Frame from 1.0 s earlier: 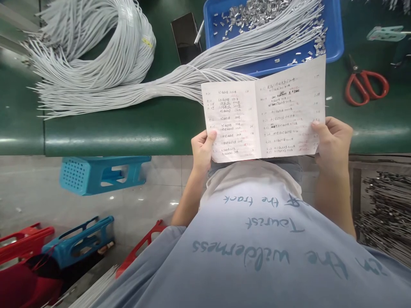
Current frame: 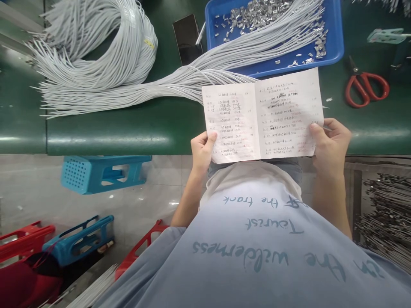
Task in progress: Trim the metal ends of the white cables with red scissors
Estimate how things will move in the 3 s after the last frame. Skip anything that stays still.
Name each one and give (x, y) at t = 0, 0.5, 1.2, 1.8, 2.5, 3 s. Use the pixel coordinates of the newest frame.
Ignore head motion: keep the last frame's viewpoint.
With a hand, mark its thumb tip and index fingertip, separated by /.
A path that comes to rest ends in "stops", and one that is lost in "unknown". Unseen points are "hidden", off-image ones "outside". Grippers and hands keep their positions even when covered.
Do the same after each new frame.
small paper notebook: (259, 119) (259, 119) (259, 119) (259, 118) (254, 124) (214, 124)
left hand: (217, 132)/(220, 135) (216, 132)/(221, 134) (216, 132)/(220, 134) (216, 132)/(221, 133) (218, 134)/(217, 148) (215, 135)/(219, 137)
right hand: (311, 127)/(313, 126) (310, 126)/(312, 127) (308, 126)/(311, 128) (309, 126)/(311, 127) (306, 128)/(302, 133) (227, 142)/(212, 104)

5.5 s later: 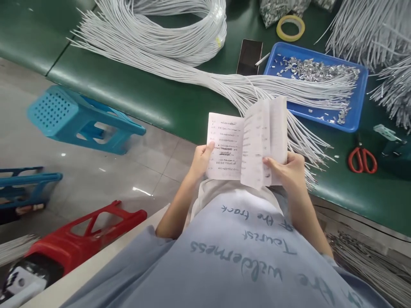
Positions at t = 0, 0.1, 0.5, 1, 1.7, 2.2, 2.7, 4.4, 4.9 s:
small paper notebook: (245, 145) (243, 145) (242, 145) (252, 146) (256, 140) (254, 139) (259, 139) (254, 136) (253, 137)
white gel pen: (263, 59) (263, 59) (263, 59) (263, 59) (263, 59) (263, 59) (263, 57) hidden (310, 135)
black pen cap: hidden hidden hidden hidden hidden hidden hidden (175, 163) (226, 122)
left hand: (217, 140)/(217, 154) (211, 138)/(219, 153) (208, 137)/(218, 154) (219, 142)/(216, 152) (219, 142)/(222, 146) (217, 143)/(216, 135) (218, 145)/(222, 138) (180, 165)/(178, 171) (231, 136)/(231, 127)
right hand: (260, 159)/(267, 161) (254, 158)/(259, 160) (259, 155)/(268, 166) (275, 154)/(292, 170) (295, 147)/(309, 163) (304, 90)/(299, 88) (256, 23)/(262, 43) unknown

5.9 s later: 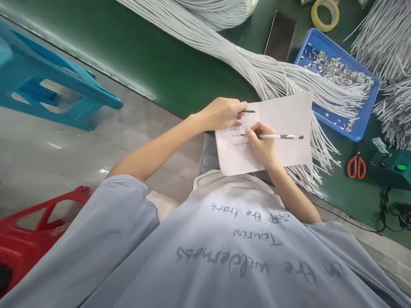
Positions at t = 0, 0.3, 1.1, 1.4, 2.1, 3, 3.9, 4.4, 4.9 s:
white gel pen: (273, 136) (267, 135) (264, 134) (265, 134) (265, 133) (267, 132) (266, 131) (269, 133) (271, 132)

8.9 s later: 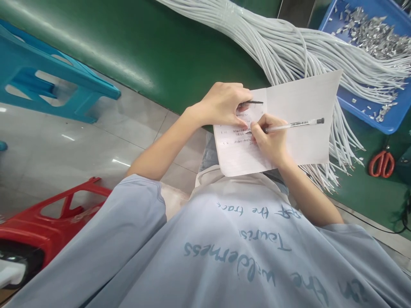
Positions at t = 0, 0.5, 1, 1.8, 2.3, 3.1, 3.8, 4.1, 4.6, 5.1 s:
small paper notebook: (270, 125) (270, 124) (270, 123) (270, 122) (270, 124) (269, 127) (267, 125) (252, 136) (252, 137) (269, 127)
white gel pen: (287, 126) (284, 126) (286, 126) (285, 124) (289, 123) (285, 126) (283, 125) (262, 126) (262, 126) (286, 126)
black pen cap: (254, 102) (253, 101) (254, 102) (253, 102) (253, 103) (254, 102) (251, 102) (238, 101) (236, 103) (252, 103)
left hand: (243, 123)/(238, 114) (242, 122)/(237, 113) (247, 123)/(238, 114) (246, 123)/(235, 113) (249, 125)/(237, 114) (245, 122)/(237, 113) (244, 120)/(238, 113) (240, 115)/(232, 110) (238, 116)/(229, 109) (246, 121)/(237, 114)
right hand: (253, 123)/(260, 135) (251, 124)/(259, 136) (252, 124)/(261, 135) (252, 124)/(262, 135) (254, 124)/(261, 135) (252, 123)/(260, 135) (252, 124)/(258, 134) (242, 122)/(249, 129) (243, 121)/(248, 130) (253, 124)/(258, 135)

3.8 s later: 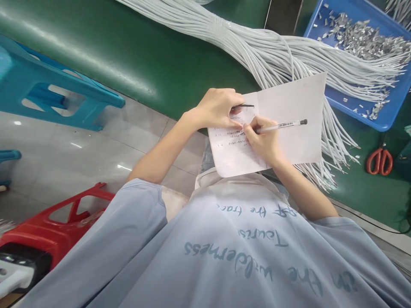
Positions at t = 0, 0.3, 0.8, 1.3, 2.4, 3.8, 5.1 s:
small paper notebook: (262, 127) (247, 139) (248, 140) (263, 129) (264, 126) stops
white gel pen: (276, 127) (257, 128) (256, 128) (278, 128) (279, 127) (282, 126) (282, 126)
black pen cap: (245, 106) (233, 105) (231, 107) (246, 107) stops
left hand: (239, 123)/(233, 117) (235, 119)/(228, 114) (233, 119)/(224, 113) (241, 124)/(232, 117) (240, 125)/(229, 115) (248, 122)/(233, 116) (245, 123)/(232, 118)
right hand: (246, 127)/(253, 136) (237, 125)/(243, 132) (237, 124)/(243, 133) (247, 127)/(252, 137) (248, 127)/(255, 137) stops

